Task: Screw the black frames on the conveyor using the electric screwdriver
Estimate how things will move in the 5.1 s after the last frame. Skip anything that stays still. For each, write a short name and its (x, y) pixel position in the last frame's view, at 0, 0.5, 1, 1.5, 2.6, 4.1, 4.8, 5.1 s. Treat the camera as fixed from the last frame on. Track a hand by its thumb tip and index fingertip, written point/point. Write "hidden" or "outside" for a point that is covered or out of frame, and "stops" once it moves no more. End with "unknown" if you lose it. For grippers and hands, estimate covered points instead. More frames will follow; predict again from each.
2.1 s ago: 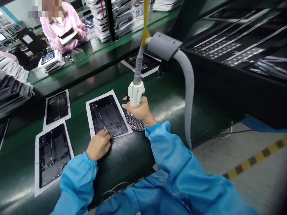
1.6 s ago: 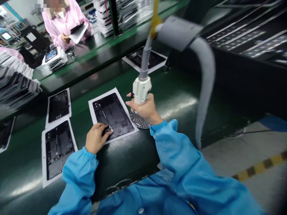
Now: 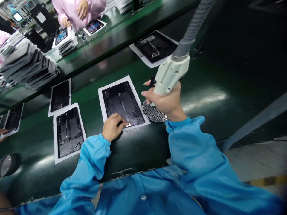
white electric screwdriver: (170, 75) (180, 71) (140, 96) (136, 102) (174, 61) (132, 90) (131, 94) (153, 79)
left hand: (127, 123)/(125, 124) (125, 126)/(127, 125) (125, 123)/(129, 122) (126, 123)/(130, 123) (128, 123)/(126, 114) (132, 124)/(123, 108) (132, 124)/(124, 109) (136, 135)/(126, 115)
right hand: (141, 92)/(146, 88) (140, 93)/(147, 89) (119, 110)/(122, 105) (116, 115)/(120, 110) (141, 84)/(146, 77) (113, 108)/(117, 102) (113, 111)/(117, 110) (124, 100)/(128, 100)

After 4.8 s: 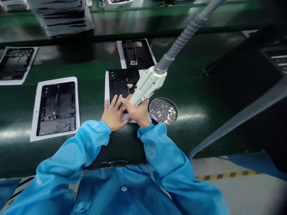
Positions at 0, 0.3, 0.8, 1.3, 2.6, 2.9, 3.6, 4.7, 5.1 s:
white electric screwdriver: (149, 85) (187, 75) (180, 74) (161, 82) (136, 81) (152, 80) (202, 70) (190, 73) (186, 74)
black tablet frame on white sheet: (125, 91) (125, 91) (128, 97) (100, 69) (74, 53) stops
black tablet frame on white sheet: (137, 54) (137, 54) (137, 54) (137, 54) (134, 45) (133, 59) (130, 90) (125, 93) (125, 93)
left hand: (131, 118)/(127, 100) (132, 129)/(127, 108) (109, 109)/(101, 113) (72, 68)/(67, 74) (120, 67)/(116, 67) unknown
right hand: (121, 98)/(126, 99) (142, 89)/(143, 91) (148, 91)/(149, 90) (144, 94)/(147, 96) (134, 96)/(132, 81) (148, 95)/(146, 90) (172, 78)/(176, 71) (162, 80)/(166, 76) (161, 80)/(166, 75)

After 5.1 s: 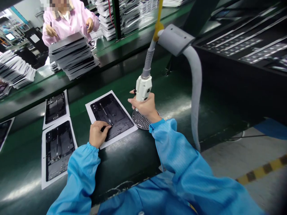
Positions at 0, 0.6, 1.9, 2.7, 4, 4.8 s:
white electric screwdriver: (143, 89) (150, 87) (128, 114) (146, 86) (151, 82) (123, 102)
left hand: (110, 125)/(109, 127) (119, 130)/(119, 131) (123, 137)/(123, 134) (123, 136)/(123, 133) (121, 135)/(120, 132) (120, 132)/(120, 126)
right hand: (129, 99)/(131, 94) (129, 100)/(132, 96) (112, 126)/(117, 128) (122, 107)/(126, 101) (129, 97)/(135, 95) (107, 119)/(112, 113)

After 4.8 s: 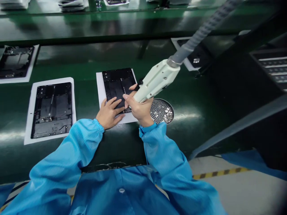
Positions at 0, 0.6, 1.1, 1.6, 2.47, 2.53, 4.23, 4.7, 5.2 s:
white electric screwdriver: (156, 81) (148, 86) (171, 80) (164, 84) (151, 88) (151, 89) (153, 92) (129, 93) (128, 91)
black tablet frame on white sheet: (120, 91) (120, 91) (120, 91) (120, 96) (98, 51) (99, 54) (92, 52) stops
black tablet frame on white sheet: (194, 53) (194, 53) (194, 53) (194, 53) (194, 53) (194, 53) (194, 53) (194, 53) (178, 42)
left hand: (124, 115)/(125, 109) (124, 115)/(125, 110) (124, 116)/(125, 108) (106, 102)/(98, 106) (84, 52)/(80, 48) (85, 58)/(80, 53) (52, 165)/(61, 122) (146, 70)/(141, 70) (156, 62)/(157, 63)
right hand: (124, 94)/(131, 90) (120, 99)/(124, 98) (131, 92)/(137, 86) (137, 91)/(142, 89) (141, 93)/(143, 92) (141, 94)/(144, 94) (132, 101)/(138, 99) (131, 107)/(131, 89) (132, 105)/(132, 81)

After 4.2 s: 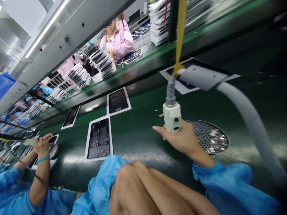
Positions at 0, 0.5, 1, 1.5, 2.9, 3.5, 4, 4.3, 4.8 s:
white electric screwdriver: (172, 116) (148, 120) (146, 119) (174, 113) (216, 101) (208, 102) (225, 100) (224, 101) (230, 100)
black tablet frame on white sheet: (197, 74) (197, 74) (192, 66) hidden (152, 121) stops
left hand: (101, 163)/(104, 143) (162, 99)/(158, 99) (181, 83)/(184, 83) unknown
right hand: (153, 126)/(161, 124) (154, 131)/(149, 117) (153, 130)/(149, 111) (170, 124)/(167, 105) (181, 110)/(185, 106) (180, 110)/(183, 107) (182, 110)/(186, 106) (182, 111)/(186, 107) (182, 111)/(188, 107)

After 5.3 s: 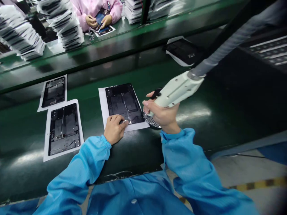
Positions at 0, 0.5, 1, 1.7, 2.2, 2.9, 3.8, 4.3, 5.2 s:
white electric screwdriver: (178, 90) (146, 102) (163, 95) (173, 90) (167, 91) (179, 89) (148, 102) (147, 103) (149, 103)
left hand: (126, 125)/(128, 124) (127, 126)/(130, 124) (126, 126)/(129, 124) (124, 125)/(124, 119) (124, 125)/(124, 119) (123, 125)/(123, 120) (128, 129)/(127, 129) stops
right hand: (142, 101)/(148, 97) (123, 111)/(127, 106) (131, 107)/(135, 100) (147, 99)/(152, 97) (146, 100)/(148, 97) (147, 100)/(151, 95) (119, 115)/(121, 108) stops

